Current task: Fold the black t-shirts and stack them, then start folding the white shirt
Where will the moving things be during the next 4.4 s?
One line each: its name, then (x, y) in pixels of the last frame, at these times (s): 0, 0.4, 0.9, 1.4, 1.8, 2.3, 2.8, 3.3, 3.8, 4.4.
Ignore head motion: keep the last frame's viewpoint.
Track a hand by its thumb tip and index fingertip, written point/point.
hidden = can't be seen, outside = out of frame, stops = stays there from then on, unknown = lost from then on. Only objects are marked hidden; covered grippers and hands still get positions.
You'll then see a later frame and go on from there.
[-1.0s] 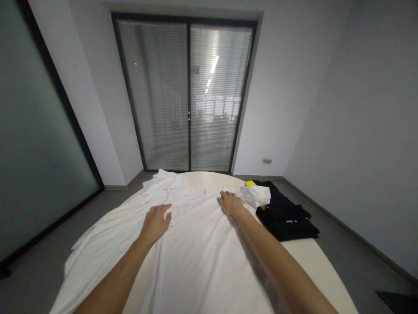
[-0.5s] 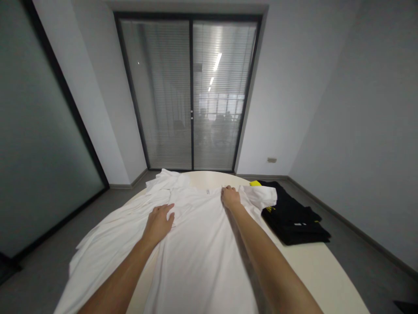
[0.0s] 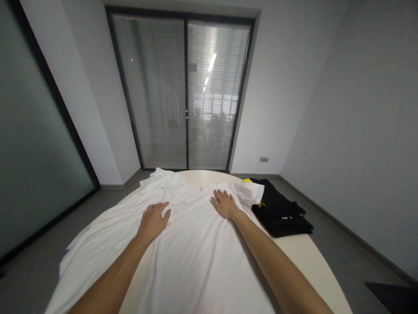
left hand: (168, 210)/(168, 202) (169, 210)/(168, 203) (169, 210)/(169, 203) (169, 211)/(169, 204) (168, 211)/(169, 204) (169, 211)/(169, 204) (170, 210)/(170, 203) (166, 210)/(167, 199) (168, 208)/(169, 200) (184, 222)/(185, 207)
right hand: (212, 198)/(215, 192) (227, 192)/(227, 186) (255, 189)/(262, 187) (242, 185)/(243, 186) (234, 192)/(235, 195) (244, 209)/(245, 204) (223, 198)/(225, 192) (219, 199)/(223, 192) (218, 200)/(223, 193) (234, 196)/(235, 193)

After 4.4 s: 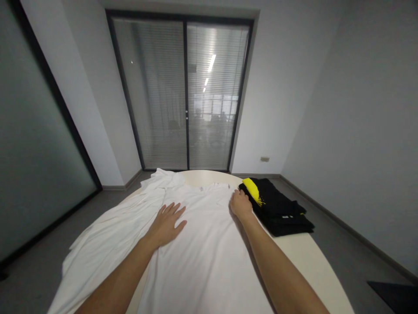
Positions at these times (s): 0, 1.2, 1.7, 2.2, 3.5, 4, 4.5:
white t-shirt: (201, 238) (195, 240) (194, 241) (195, 243) (206, 236) (212, 235) (212, 235)
left hand: (184, 221)/(185, 207) (183, 223)/(185, 209) (182, 223)/(185, 209) (182, 223)/(185, 209) (211, 190)/(211, 189) (224, 187)/(222, 184) (218, 192)/(212, 181)
right hand: (234, 196)/(235, 192) (212, 200)/(215, 197) (207, 213)/(212, 206) (209, 209)/(216, 206) (219, 210)/(221, 209) (226, 209)/(231, 204) (229, 214)/(228, 211)

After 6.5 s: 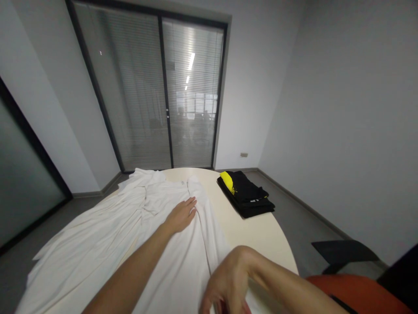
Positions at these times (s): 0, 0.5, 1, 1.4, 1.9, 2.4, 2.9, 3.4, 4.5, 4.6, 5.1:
white t-shirt: (187, 238) (186, 238) (185, 237) (184, 237) (181, 237) (175, 235) (173, 231) (178, 229) (177, 225) (176, 225) (176, 222)
left hand: (196, 210)/(198, 202) (194, 209)/(198, 201) (194, 210)/(197, 200) (193, 210)/(197, 200) (181, 205)/(186, 195) (150, 200)/(151, 197) (150, 202)/(158, 192) (162, 205)/(168, 196) (169, 205)/(167, 204) (169, 206)/(169, 204) (163, 201)/(165, 198)
right hand: outside (210, 249)/(200, 254) (211, 248)/(201, 248) (206, 243)/(195, 239) (193, 261)/(182, 234) (195, 269)/(181, 236) (192, 268)/(178, 232) (170, 193)/(170, 189) (173, 190)/(170, 182) (172, 190)/(171, 181) (165, 182)/(169, 179)

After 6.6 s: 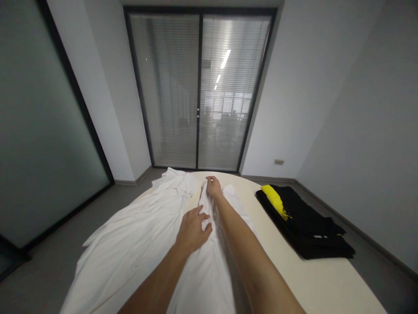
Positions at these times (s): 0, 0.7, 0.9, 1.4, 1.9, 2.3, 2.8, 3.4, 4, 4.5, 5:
white t-shirt: (213, 242) (219, 247) (220, 246) (224, 237) (223, 234) (223, 244) (225, 241) (225, 236) (233, 239) stops
left hand: (208, 224)/(209, 218) (208, 222)/(208, 212) (212, 222)/(210, 210) (217, 207)/(213, 197) (218, 207)/(212, 194) (210, 229)/(205, 210) (215, 225)/(210, 211) (215, 234)/(209, 216) (211, 240)/(207, 224) (210, 240)/(205, 223) (190, 239)/(191, 232)
right hand: (208, 178)/(206, 178) (221, 197)/(223, 188) (221, 213)/(226, 203) (230, 202)/(236, 195) (234, 196)/(236, 191) (233, 215)/(240, 204) (231, 228)/(240, 215) (233, 242)/(232, 223) outside outside outside

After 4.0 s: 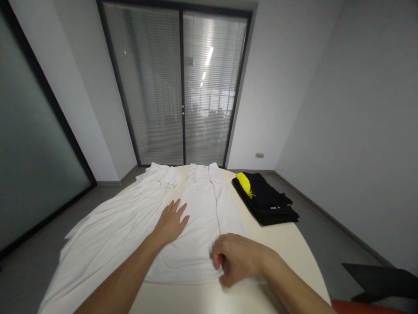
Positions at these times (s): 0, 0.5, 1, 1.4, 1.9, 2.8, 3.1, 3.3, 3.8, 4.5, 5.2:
white t-shirt: (204, 212) (203, 212) (202, 212) (202, 212) (207, 212) (210, 212) (211, 212) (211, 213) (210, 223) (206, 227) (207, 220)
left hand: (187, 216)/(185, 205) (186, 216)/(184, 205) (169, 216)/(170, 212) (176, 225)/(172, 213) (185, 256)/(194, 225) (210, 261)/(215, 266) (216, 276)/(221, 265) (214, 291)/(213, 274) outside (205, 313)/(219, 294) (203, 294)/(209, 304)
right hand: (226, 285)/(219, 271) (228, 297)/(219, 288) (213, 274)/(205, 263) (212, 269)/(204, 259) (212, 266)/(203, 258) (212, 236)/(208, 236) (210, 231)/(206, 226) (208, 239)/(205, 232) (215, 284)/(205, 273) (209, 213)/(208, 215) (201, 189)/(199, 188)

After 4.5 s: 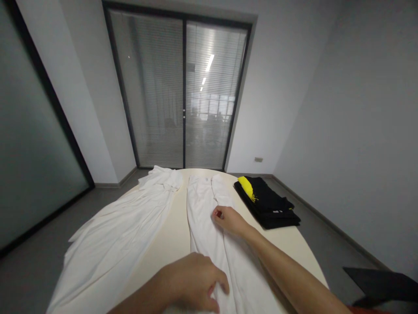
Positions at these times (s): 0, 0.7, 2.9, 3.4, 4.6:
white t-shirt: (213, 229) (213, 223) (222, 231) (222, 232) (224, 235)
left hand: outside/(229, 295) (214, 295)/(220, 304) outside outside outside
right hand: (215, 217)/(214, 219) (206, 193)/(203, 192) (227, 200)/(223, 199) (221, 201)/(220, 202) (229, 221)/(224, 209)

